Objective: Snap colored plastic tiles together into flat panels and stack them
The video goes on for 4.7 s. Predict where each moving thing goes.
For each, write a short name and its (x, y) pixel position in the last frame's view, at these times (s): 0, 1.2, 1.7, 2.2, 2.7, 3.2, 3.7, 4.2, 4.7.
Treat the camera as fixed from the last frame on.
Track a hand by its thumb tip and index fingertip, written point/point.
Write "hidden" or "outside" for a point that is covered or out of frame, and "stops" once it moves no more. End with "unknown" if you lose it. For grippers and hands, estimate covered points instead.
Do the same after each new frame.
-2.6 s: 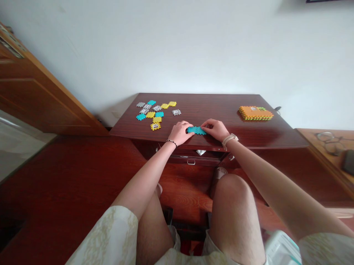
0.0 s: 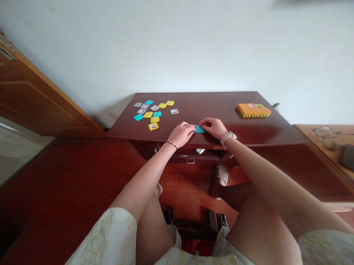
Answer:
teal plastic tile: (157, 114) (157, 114) (158, 113) (163, 114) (174, 117) (182, 125) stops
yellow plastic tile: (155, 119) (155, 119) hidden hidden hidden (180, 129) (178, 129) stops
left hand: (193, 132)/(197, 132) (179, 123)/(178, 116) (166, 120)/(164, 116) (172, 121)/(169, 119) (181, 127)/(180, 121) (179, 129)/(180, 117) (178, 129)/(181, 124) (177, 130)/(182, 127) (175, 130)/(182, 126)

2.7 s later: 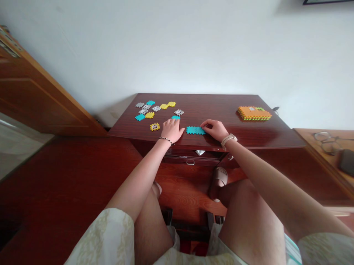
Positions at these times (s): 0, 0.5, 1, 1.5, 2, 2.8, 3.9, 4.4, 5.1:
teal plastic tile: (176, 118) (183, 126) (183, 126) (183, 127) (184, 127) (183, 127) (184, 124) (183, 127) (182, 129)
yellow plastic tile: hidden (181, 130) (179, 130) (179, 130) (177, 130) (165, 126) stops
left hand: (182, 128)/(181, 122) (181, 130)/(182, 118) (179, 130)/(182, 125) (178, 131)/(183, 128) (176, 131)/(183, 127) (183, 130)/(185, 121) (180, 127)/(189, 117) (180, 129)/(191, 122) (182, 129)/(188, 122)

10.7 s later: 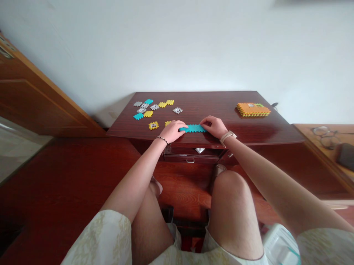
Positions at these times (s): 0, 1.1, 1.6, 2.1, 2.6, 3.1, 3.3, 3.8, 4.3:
teal plastic tile: (138, 116) (138, 116) (138, 116) (138, 116) (138, 116) (138, 116) (140, 115) (143, 119) (150, 114)
left hand: (184, 131)/(189, 129) (189, 136)/(191, 131) (190, 137)/(191, 131) (191, 137)/(191, 131) (180, 127)/(182, 126) (145, 120)/(142, 116) (147, 121)/(144, 119) (145, 122)/(142, 118) (150, 120)/(149, 110)
right hand: (203, 126)/(201, 126) (196, 134)/(195, 128) stops

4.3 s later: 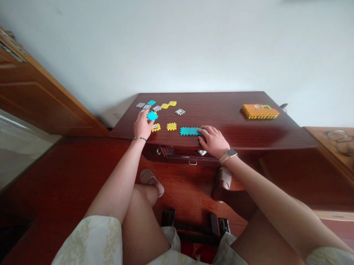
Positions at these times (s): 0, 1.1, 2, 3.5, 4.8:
teal plastic tile: (152, 116) (167, 114) (183, 120) (184, 118) (186, 125)
left hand: (152, 122)/(151, 112) (164, 119)/(165, 108) (179, 123)/(182, 115) (183, 117)/(179, 117) (182, 126)/(182, 125)

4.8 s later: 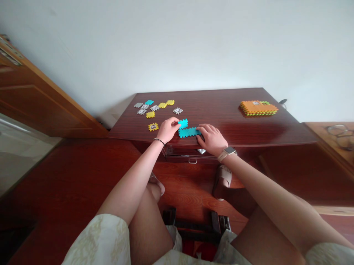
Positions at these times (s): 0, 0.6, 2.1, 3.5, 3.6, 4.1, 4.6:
left hand: (180, 125)/(180, 124) (178, 126)/(181, 123) (181, 126)/(185, 125) (179, 124)/(182, 123) (180, 127)/(182, 126) (183, 133)/(185, 131) (180, 129)/(185, 122)

